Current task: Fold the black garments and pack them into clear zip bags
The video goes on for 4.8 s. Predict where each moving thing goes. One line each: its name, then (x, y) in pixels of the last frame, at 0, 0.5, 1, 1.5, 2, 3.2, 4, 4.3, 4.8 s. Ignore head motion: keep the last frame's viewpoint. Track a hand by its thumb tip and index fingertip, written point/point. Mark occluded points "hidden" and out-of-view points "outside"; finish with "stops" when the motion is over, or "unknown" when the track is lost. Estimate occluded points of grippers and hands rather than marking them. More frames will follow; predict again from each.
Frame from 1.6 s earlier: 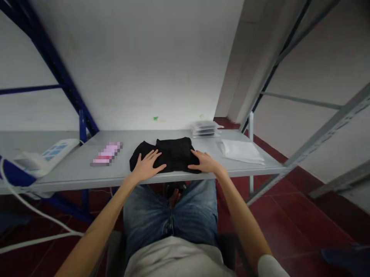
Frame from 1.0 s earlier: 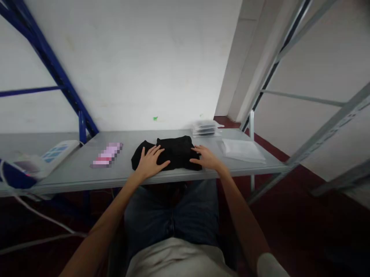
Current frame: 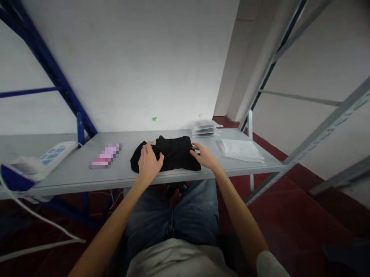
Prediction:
left hand: (160, 153)/(153, 142) (159, 153)/(158, 150) (140, 149)/(130, 142) unknown
right hand: (191, 151)/(191, 143) (183, 151)/(186, 146) (189, 149)/(192, 146) (191, 143)/(193, 139) (192, 145)/(190, 144) (198, 160)/(195, 159) (200, 154)/(197, 153) (198, 155)/(194, 151) (196, 156)/(194, 153)

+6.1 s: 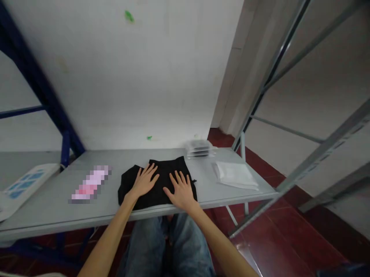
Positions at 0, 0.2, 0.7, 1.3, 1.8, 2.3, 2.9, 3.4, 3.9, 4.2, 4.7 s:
black garment: hidden hidden hidden hidden hidden hidden (187, 151) (162, 185) (164, 183) (156, 185) (156, 186)
clear zip bag: (199, 144) (199, 144) (199, 144) (199, 144) (199, 144) (198, 144) (189, 149) (163, 181) (165, 179) (157, 180) (156, 181)
left hand: (158, 175)/(159, 167) (159, 175)/(157, 165) (159, 170)/(159, 160) (161, 172)/(161, 163) (160, 174)/(157, 163) (164, 174)/(163, 163) (166, 178)/(159, 162) (148, 185)/(153, 182) (160, 190)/(162, 179) (164, 189)/(168, 183) (167, 191)/(171, 189)
right hand: (164, 188)/(169, 173) (169, 191)/(176, 174) (165, 179)/(172, 164) (164, 170)/(166, 162) (173, 166)/(176, 159) (203, 152)/(203, 143) (194, 153)/(188, 146) (177, 185)/(170, 175) (181, 185)/(176, 181) (177, 187)/(170, 186) (176, 186)/(169, 186)

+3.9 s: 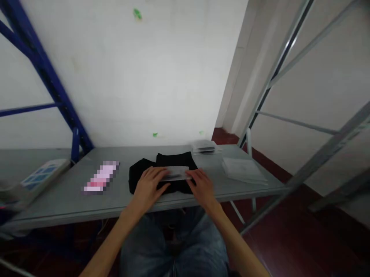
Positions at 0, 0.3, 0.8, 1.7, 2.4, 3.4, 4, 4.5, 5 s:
black garment: (172, 175) (166, 177) (168, 177) (181, 174) (176, 167) (175, 172) (182, 173) stops
clear zip bag: (172, 173) (165, 174) (165, 174) (179, 170) (175, 161) (174, 154) (186, 168) stops
left hand: (168, 183)/(169, 172) (172, 182)/(176, 175) (176, 182)/(180, 181) (165, 177)/(167, 174) (158, 170)/(158, 170) (156, 168)/(153, 168) (174, 182)/(174, 182) stops
right hand: (188, 178)/(183, 175) (185, 180)/(178, 178) (185, 179)/(177, 178) (190, 173)/(187, 169) (185, 167)/(182, 159) (189, 172)/(182, 168) (172, 201)/(172, 175) (192, 180)/(189, 166) (203, 171)/(203, 161)

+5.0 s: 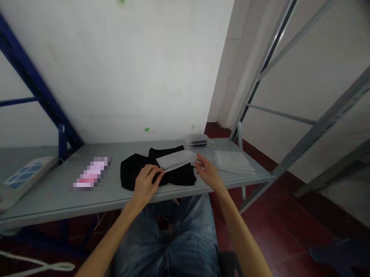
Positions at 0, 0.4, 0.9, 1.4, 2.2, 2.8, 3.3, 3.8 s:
black garment: (168, 165) (168, 165) (168, 165) (168, 165) (166, 163) (164, 165) (165, 165) (154, 166)
clear zip bag: (177, 160) (191, 154) (234, 159) stops
left hand: (162, 173)/(163, 173) (165, 177)/(166, 176) (151, 169)/(153, 170) (146, 167)/(147, 168) (153, 173)/(153, 172) (153, 178)/(155, 174) (153, 177)/(155, 173) (143, 164)/(144, 162)
right hand: (193, 163)/(194, 154) (191, 162)/(190, 155) (234, 161)/(235, 157) (236, 165)/(240, 161) (186, 165)/(187, 166) (177, 167)/(179, 170) (187, 161)/(190, 164) (167, 158)/(162, 157)

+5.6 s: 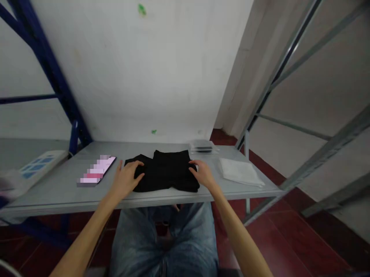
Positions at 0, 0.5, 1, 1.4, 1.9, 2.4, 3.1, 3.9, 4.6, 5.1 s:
left hand: (142, 173)/(144, 167) (139, 188)/(141, 187) (139, 173)/(140, 172) (139, 149)/(138, 150) (156, 175)/(155, 175) (157, 143)/(157, 143) (163, 165)/(161, 156) (154, 160)/(153, 154) (150, 156)/(149, 161) (158, 160)/(160, 156)
right hand: (191, 168)/(190, 163) (203, 189)/(193, 186) (196, 173)/(191, 169) (193, 163)/(190, 163) (192, 164)/(190, 166) (188, 147)/(187, 144) (176, 168)/(178, 161) (173, 171)/(180, 162) (173, 172)/(180, 162) (170, 170)/(174, 160)

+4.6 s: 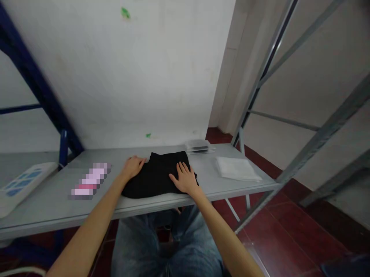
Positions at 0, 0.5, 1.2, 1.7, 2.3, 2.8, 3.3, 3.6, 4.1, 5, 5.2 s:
clear zip bag with black garment inside: (198, 145) (198, 145) (198, 145) (198, 145) (198, 145) (196, 146) (196, 142) (169, 163) (163, 171) (156, 175) (156, 175)
left hand: (146, 160)/(145, 165) (154, 165)/(155, 160) (145, 169)/(144, 161) (135, 163)/(131, 164) (139, 161)/(136, 157) (171, 181)/(171, 171) (167, 175)/(164, 161) (159, 177)/(161, 164) (155, 180)/(161, 172) (170, 184)/(173, 182) (170, 184)/(173, 183)
right hand: (170, 175)/(177, 164) (167, 174)/(171, 163) (160, 180)/(166, 167) (164, 175)/(168, 164) (181, 161)/(182, 152) (201, 153)/(199, 143) (202, 144)/(200, 140) (176, 170)/(169, 163) (187, 175)/(181, 174) (175, 180)/(171, 180) (176, 179)/(173, 180)

